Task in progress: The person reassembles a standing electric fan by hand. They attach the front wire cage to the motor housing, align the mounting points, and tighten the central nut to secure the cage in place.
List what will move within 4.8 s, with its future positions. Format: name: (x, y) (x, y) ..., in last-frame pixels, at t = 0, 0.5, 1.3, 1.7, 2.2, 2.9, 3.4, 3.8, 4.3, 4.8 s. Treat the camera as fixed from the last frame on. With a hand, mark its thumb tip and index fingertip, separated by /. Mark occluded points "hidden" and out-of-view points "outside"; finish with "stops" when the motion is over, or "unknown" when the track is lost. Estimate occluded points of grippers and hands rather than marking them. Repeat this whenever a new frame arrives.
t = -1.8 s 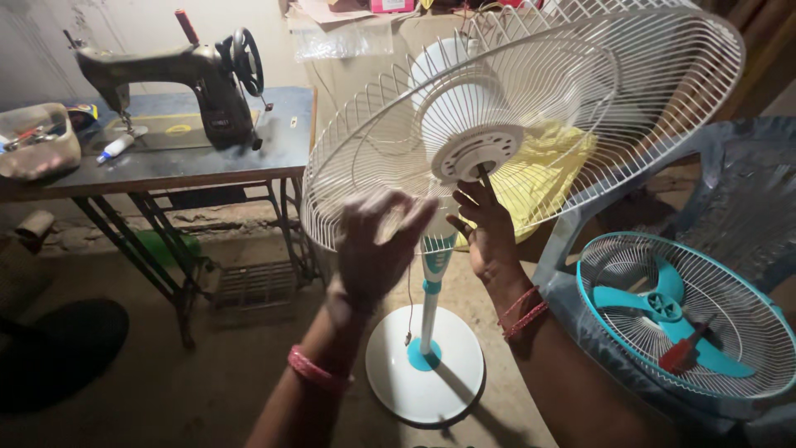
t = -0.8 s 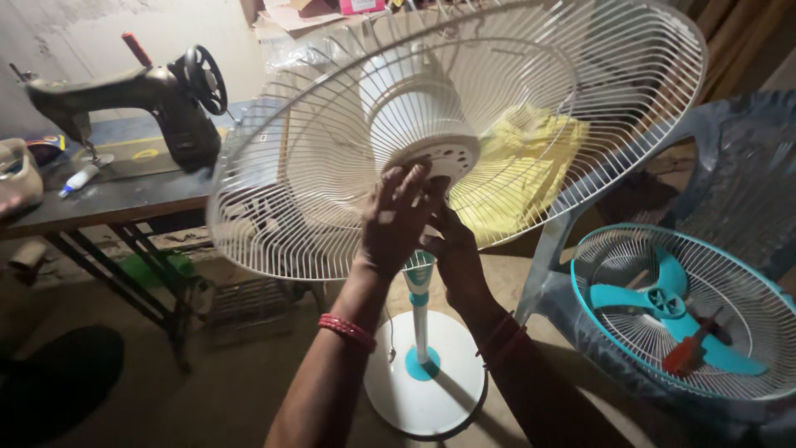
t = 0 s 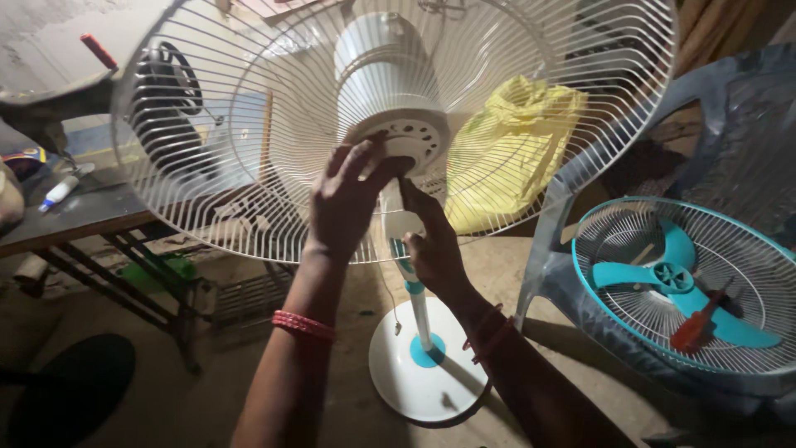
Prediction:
left hand: (383, 174)/(401, 160) (390, 169)/(398, 159) (380, 173)/(392, 131) (388, 185)/(401, 131) stops
right hand: (411, 239)/(406, 184) (416, 239)/(404, 185) (414, 238)/(402, 185) (415, 230)/(412, 194) (398, 181)/(414, 152) (398, 189)/(398, 160) (399, 180)/(393, 151) (406, 186)/(384, 159) (396, 188)/(402, 153) (401, 179)/(396, 158)

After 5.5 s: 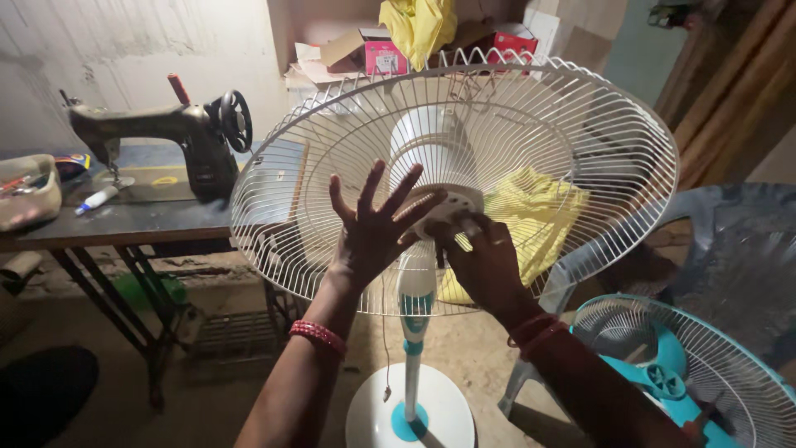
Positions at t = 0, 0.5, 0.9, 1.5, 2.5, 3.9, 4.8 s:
white wire fan cage: (448, 192) (452, 187) (451, 189) (450, 191) (449, 195) (452, 198) (454, 211)
left hand: (430, 232)/(444, 190) (425, 234)/(442, 191) (431, 234)/(445, 191) (428, 235)/(444, 195) (427, 240)/(442, 197) (424, 236)/(447, 196) (412, 241)/(441, 208)
right hand: (444, 246)/(429, 221) (436, 238)/(448, 206) (434, 238)/(434, 213) (436, 240)/(432, 222) (441, 235)/(434, 225) (411, 239)/(459, 224) (433, 240)/(428, 237)

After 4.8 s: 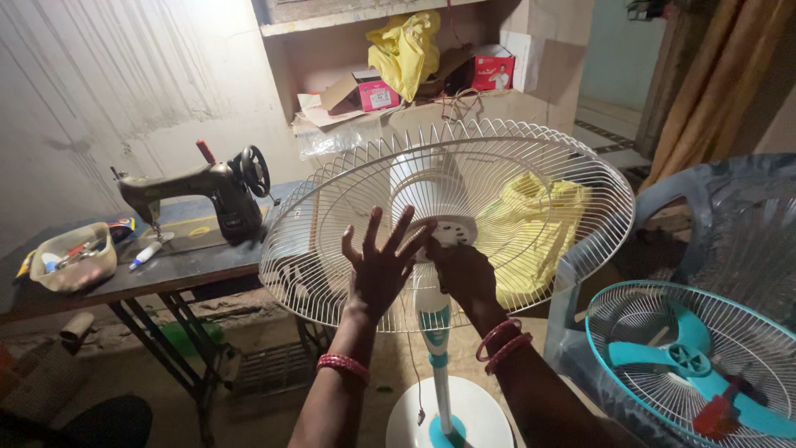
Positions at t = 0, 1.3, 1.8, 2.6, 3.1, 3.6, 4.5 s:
white wire fan cage: (445, 225) (445, 229) (445, 226) (444, 226) (445, 226) (444, 228) (430, 232)
left hand: (413, 257)/(432, 224) (414, 255)/(429, 226) (413, 254)/(427, 225) (413, 255)/(428, 224) (414, 256)/(428, 224) (409, 255)/(426, 224) (439, 314)/(424, 270)
right hand: (431, 254)/(427, 252) (445, 238)/(428, 264) (447, 236)/(430, 259) (448, 236)/(432, 259) (450, 235)/(430, 258) (449, 242)/(436, 242) (458, 284)/(442, 282)

